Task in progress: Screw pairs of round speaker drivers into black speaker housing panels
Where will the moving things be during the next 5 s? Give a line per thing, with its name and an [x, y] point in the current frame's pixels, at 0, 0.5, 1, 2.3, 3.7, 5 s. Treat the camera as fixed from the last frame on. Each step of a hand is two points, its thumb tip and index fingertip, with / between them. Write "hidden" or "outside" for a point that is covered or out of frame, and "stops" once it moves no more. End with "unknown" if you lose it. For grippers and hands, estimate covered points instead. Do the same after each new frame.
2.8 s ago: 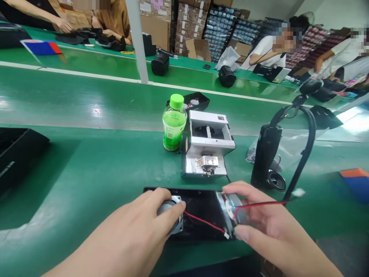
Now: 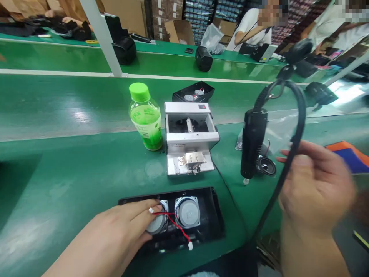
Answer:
round silver speaker driver: [156, 216] [157, 216] [142, 237] hidden hidden hidden
black electric screwdriver: [253, 143] [261, 147] hidden [272, 201] [253, 191] hidden
black speaker housing panel: [172, 220] [172, 220] [172, 220] [168, 232] stops
right hand: [285, 166]/[297, 142] [259, 146]/[245, 133] unknown

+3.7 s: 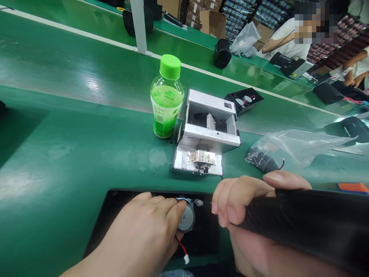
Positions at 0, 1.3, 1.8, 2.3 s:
black electric screwdriver: [300, 219] hidden [336, 128] hidden

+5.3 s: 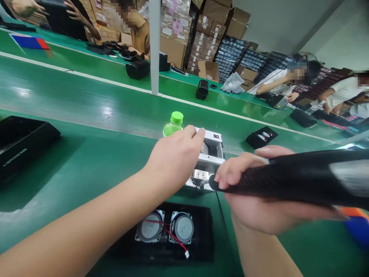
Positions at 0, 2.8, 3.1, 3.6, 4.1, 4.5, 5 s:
black electric screwdriver: [300, 177] outside outside outside outside outside outside
left hand: [186, 147]/[198, 137] [176, 241]/[184, 232] [176, 242]/[183, 233] [180, 240]/[183, 231] stops
right hand: outside/[268, 154] outside outside [250, 264]/outside [209, 269]/outside [232, 261]/outside [226, 258]/outside

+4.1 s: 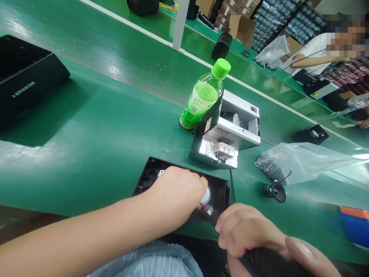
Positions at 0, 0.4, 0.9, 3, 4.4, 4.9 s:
round silver speaker driver: [205, 195] [203, 196] [203, 195] [197, 193] stops
black electric screwdriver: [268, 262] [278, 275] outside [261, 182] [256, 165] [264, 179]
left hand: [192, 202]/[194, 195] [190, 202]/[194, 195] [192, 202]/[194, 194] [195, 215]/[195, 214] [195, 217]/[196, 212] [196, 211]/[194, 211]
right hand: [252, 238]/[231, 241] [276, 236]/[236, 264] [275, 232]/[240, 258] [273, 171]/[234, 185] [298, 188]/[227, 142] [311, 219]/[221, 153]

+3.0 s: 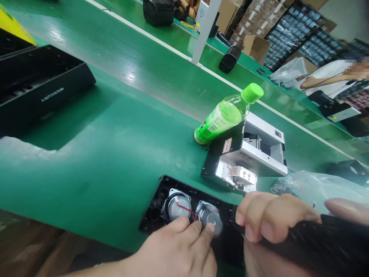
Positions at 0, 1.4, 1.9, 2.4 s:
round silver speaker driver: [210, 220] [211, 219] [210, 221] [218, 225]
black electric screwdriver: [317, 245] [330, 236] [339, 255] hidden
black speaker housing panel: [194, 217] [194, 216] [192, 216] [201, 221]
left hand: [209, 250]/[207, 246] [212, 255]/[210, 245] [212, 247]/[208, 244] [204, 236]/[204, 232]

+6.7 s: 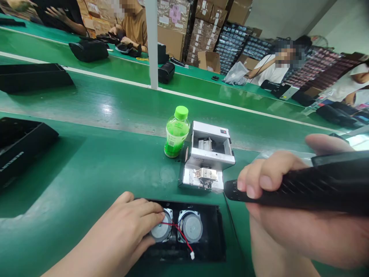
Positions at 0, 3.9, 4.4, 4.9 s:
round silver speaker driver: [161, 226] [183, 230] stops
black electric screwdriver: [311, 185] hidden [250, 219] [336, 216]
black speaker housing panel: [176, 231] [194, 236] stops
left hand: [151, 229]/[168, 222] [175, 243]/[181, 229] [176, 242]/[180, 229] [173, 240]/[179, 230]

